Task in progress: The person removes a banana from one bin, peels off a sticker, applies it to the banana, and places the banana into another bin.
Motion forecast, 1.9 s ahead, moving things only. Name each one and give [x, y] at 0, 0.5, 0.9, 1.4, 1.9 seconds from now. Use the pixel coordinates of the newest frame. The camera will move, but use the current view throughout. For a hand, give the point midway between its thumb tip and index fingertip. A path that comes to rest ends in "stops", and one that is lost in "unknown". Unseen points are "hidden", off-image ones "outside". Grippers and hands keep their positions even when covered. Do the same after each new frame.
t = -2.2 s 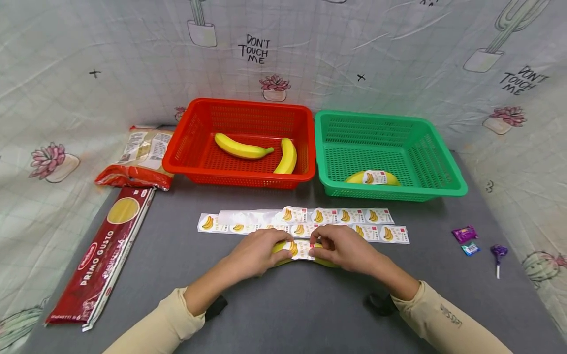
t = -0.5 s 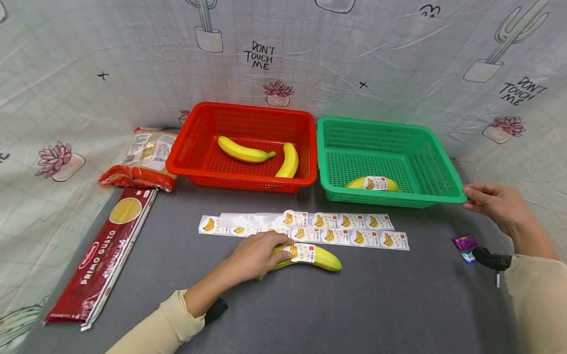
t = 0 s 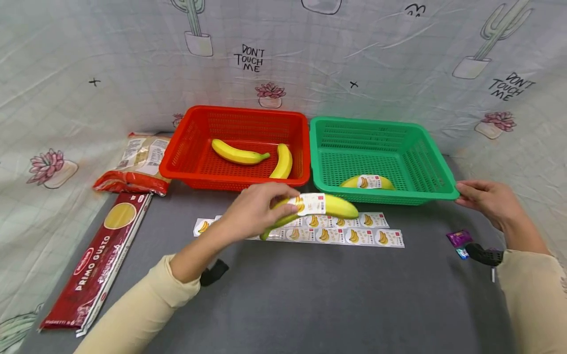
yellow banana with sticker: [311, 206] [366, 136] [373, 150] [363, 164] hidden
left hand: [299, 204] [354, 129] [364, 141] [357, 159] unknown

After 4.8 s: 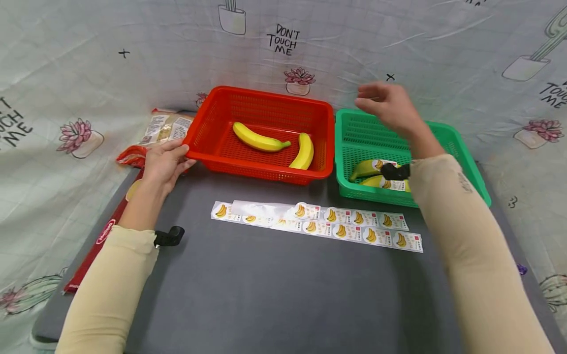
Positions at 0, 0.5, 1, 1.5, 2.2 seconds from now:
yellow banana: [260, 142] [260, 142] [256, 142] [257, 142] [265, 110]
right hand: [353, 95] [264, 124] [257, 138] [257, 139] [274, 113]

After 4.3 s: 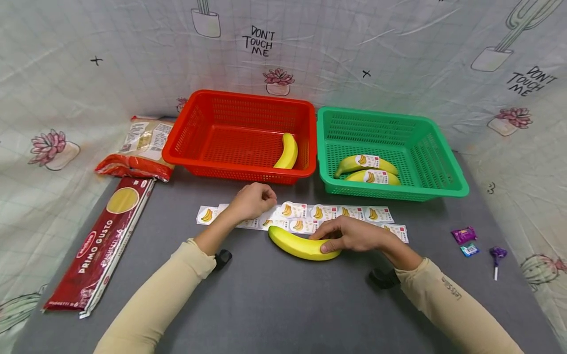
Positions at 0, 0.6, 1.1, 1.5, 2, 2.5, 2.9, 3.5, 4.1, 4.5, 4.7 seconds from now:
left hand: [272, 203] [275, 208] [275, 207] [275, 205] [280, 206] [283, 208] [283, 207] [283, 207] [280, 206] [279, 204] [283, 199]
right hand: [313, 247] [314, 246] [313, 249] [314, 248] [308, 209] [303, 209] [303, 211] [304, 209] [307, 212] stops

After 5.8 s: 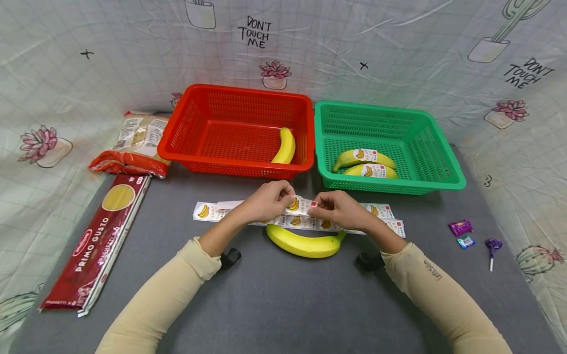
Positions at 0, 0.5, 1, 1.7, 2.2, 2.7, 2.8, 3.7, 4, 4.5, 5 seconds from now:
white banana sticker: [300, 206] [303, 225] [303, 240] stops
left hand: [291, 200] [293, 217] [294, 235] [294, 233] [292, 241] stops
right hand: [311, 214] [317, 235] [316, 249] [316, 247] [313, 243] [310, 245] [310, 245] [311, 243] [334, 218] [469, 163] unknown

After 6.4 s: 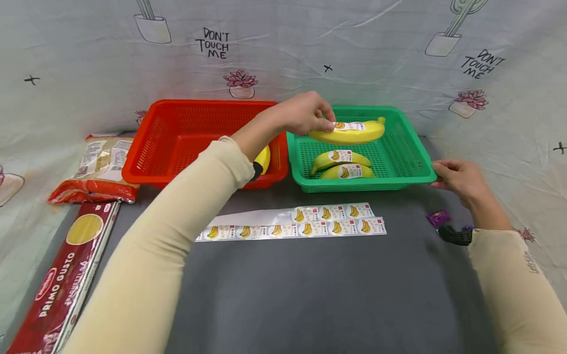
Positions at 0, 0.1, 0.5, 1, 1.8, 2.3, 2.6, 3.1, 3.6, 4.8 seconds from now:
yellow banana: [347, 132] [352, 127] [356, 136] [344, 144] stops
white banana sticker: [349, 126] [357, 121] [361, 130] [349, 140] [347, 144] [342, 143] stops
left hand: [333, 129] [340, 124] [348, 131] [337, 139] [336, 142] [330, 103] [191, 96] [126, 157] [125, 158] [120, 157]
right hand: [429, 165] [430, 164] [434, 164] [433, 164] [434, 164] [434, 163] [431, 164] [430, 164] [428, 165] [245, 133]

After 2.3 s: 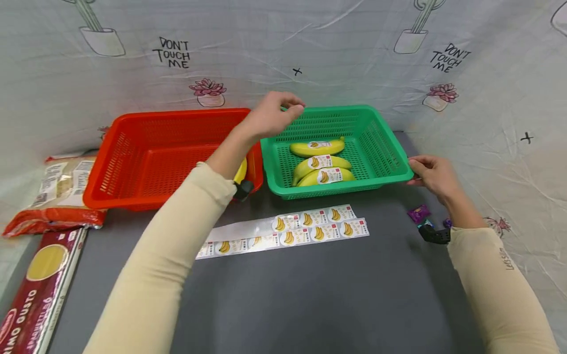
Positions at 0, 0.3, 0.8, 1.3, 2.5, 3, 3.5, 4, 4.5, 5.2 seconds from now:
yellow banana: [242, 170] [242, 170] [242, 170] [242, 170] [242, 170] [232, 166] [221, 167] [219, 165] [216, 143] [272, 261]
left hand: [298, 108] [146, 112] [86, 178] [85, 179] [79, 179] stops
right hand: [408, 161] [405, 162] [403, 163] [402, 163] [215, 143] [217, 153] [213, 155] [212, 151] [210, 125] [248, 244]

